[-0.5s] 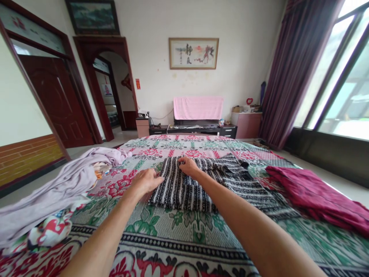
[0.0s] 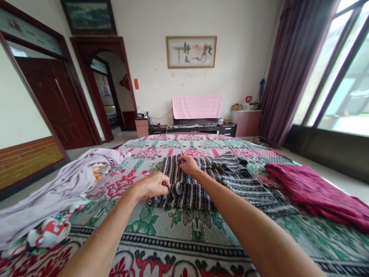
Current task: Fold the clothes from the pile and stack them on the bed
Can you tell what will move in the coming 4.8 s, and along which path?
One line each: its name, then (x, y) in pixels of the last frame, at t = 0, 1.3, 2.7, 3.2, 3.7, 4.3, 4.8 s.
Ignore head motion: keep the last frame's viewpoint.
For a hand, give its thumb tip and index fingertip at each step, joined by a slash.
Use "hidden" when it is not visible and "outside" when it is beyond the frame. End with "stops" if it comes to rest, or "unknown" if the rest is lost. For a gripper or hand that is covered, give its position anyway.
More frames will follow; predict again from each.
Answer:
black and white striped sweater: (212, 180) (218, 182) (216, 182) (216, 186) (249, 189) (242, 173) (244, 186)
left hand: (168, 192)/(167, 194) (169, 192)/(156, 196) (167, 199)/(154, 202) (176, 184)/(165, 187) (262, 183)/(249, 186) (288, 196)/(275, 198) (240, 182)/(237, 179)
right hand: (183, 166)/(179, 160) (184, 168)/(184, 166) (163, 165)/(174, 160) unknown

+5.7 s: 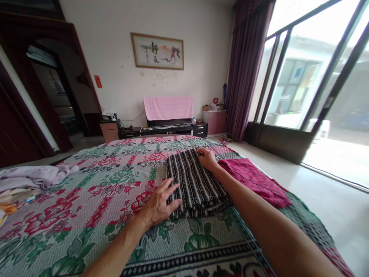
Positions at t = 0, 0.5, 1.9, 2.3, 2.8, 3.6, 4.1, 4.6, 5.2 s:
black and white striped sweater: (195, 183) (195, 183) (176, 192) (172, 196) stops
left hand: (181, 200)/(179, 185) (176, 218)/(180, 187) (141, 215)/(144, 218) (125, 210)/(148, 195) (145, 206)/(154, 197) (140, 216)/(156, 198) (148, 207)/(157, 202) (141, 216)/(156, 202) (142, 213)/(156, 205)
right hand: (201, 158)/(196, 153) (203, 171)/(205, 168) (184, 169)/(184, 161) (200, 184)/(185, 189) (203, 197)/(184, 191) (204, 199)/(187, 191) (202, 195)/(186, 194) (207, 208)/(185, 192) (200, 201)/(187, 200)

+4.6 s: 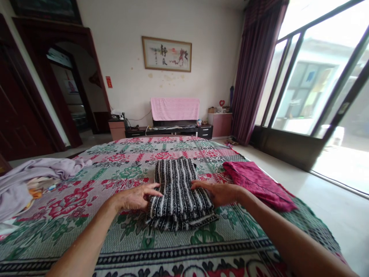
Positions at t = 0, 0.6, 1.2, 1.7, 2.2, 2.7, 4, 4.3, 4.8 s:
black and white striped sweater: (179, 193) (179, 193) (177, 172) (176, 173) (177, 175) (177, 176) (169, 183) (169, 184) (170, 187)
left hand: (149, 210)/(163, 198) (151, 207)/(163, 201) (160, 169)/(161, 168) (158, 172)/(156, 166) (156, 175)/(155, 173) (161, 178)/(154, 171) (147, 177)/(135, 172) (156, 182)/(144, 173) (153, 176)/(146, 166)
right hand: (213, 207)/(191, 190) (206, 200)/(193, 198) (192, 164)/(192, 167) (191, 166)/(194, 160) (193, 169)/(197, 164) unknown

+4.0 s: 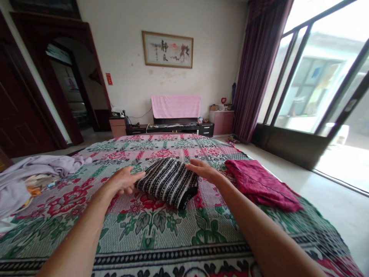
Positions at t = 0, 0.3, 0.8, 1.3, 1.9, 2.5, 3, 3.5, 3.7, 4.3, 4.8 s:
black and white striped sweater: (170, 182) (170, 182) (171, 185) (171, 185) (172, 186) (173, 186) (170, 185) (162, 175) (162, 181) (166, 184) (166, 184)
left hand: (147, 174)/(135, 169) (157, 180)/(144, 171) (154, 174)/(146, 163) (157, 173)/(146, 166) (151, 169)/(149, 167) (166, 166)/(164, 170) (160, 170)/(160, 169) (148, 170)/(151, 165) (142, 179)/(147, 177) (147, 177)/(144, 178) (142, 171)/(143, 172)
right hand: (186, 166)/(187, 162) (182, 170)/(183, 164) (183, 181)/(186, 180) (179, 176)/(181, 176) (183, 177)/(184, 174) (188, 184)/(194, 187) (192, 178)/(191, 178) (183, 189)/(176, 184) (181, 200)/(173, 197) (183, 175)/(182, 174) (188, 175)/(184, 178)

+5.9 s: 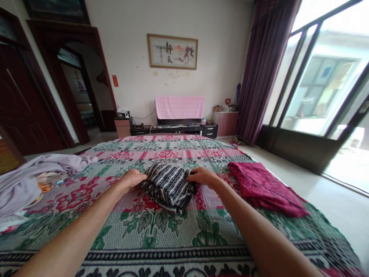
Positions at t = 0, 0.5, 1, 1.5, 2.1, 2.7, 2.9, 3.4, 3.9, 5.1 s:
black and white striped sweater: (168, 185) (192, 177) (246, 170) (260, 179) (260, 183) (261, 183) (257, 181) (249, 174) stops
left hand: (148, 178)/(141, 181) (172, 157)/(169, 160) (220, 148)/(218, 143) (241, 158)/(234, 150) (245, 166)/(247, 159) (236, 177)/(245, 170) (231, 181)/(238, 174) (152, 191)/(159, 188) (126, 197)/(133, 192) unknown
right hand: (187, 180)/(189, 181) (217, 174)/(214, 168) (277, 171)/(273, 167) (292, 186)/(290, 182) (263, 178)/(256, 166) (251, 183)/(245, 171) (250, 185)/(244, 173) (217, 179)/(211, 179) (165, 178)/(160, 180) (168, 178)/(163, 180)

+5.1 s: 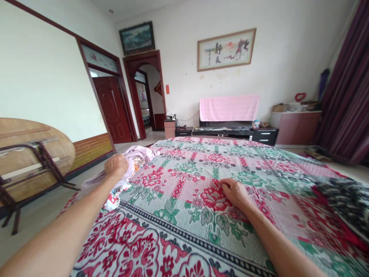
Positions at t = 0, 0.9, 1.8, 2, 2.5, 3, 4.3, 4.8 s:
pale lilac garment: hidden (157, 176) (162, 182) (175, 182) (190, 176) (192, 172) (208, 164) (209, 180)
right hand: (224, 184)/(218, 184) (226, 181)/(221, 180) (182, 197)/(181, 199) (201, 175)/(197, 175) (217, 172)/(213, 172) (226, 170)/(220, 168) (259, 157)/(260, 161) (255, 171)/(253, 174)

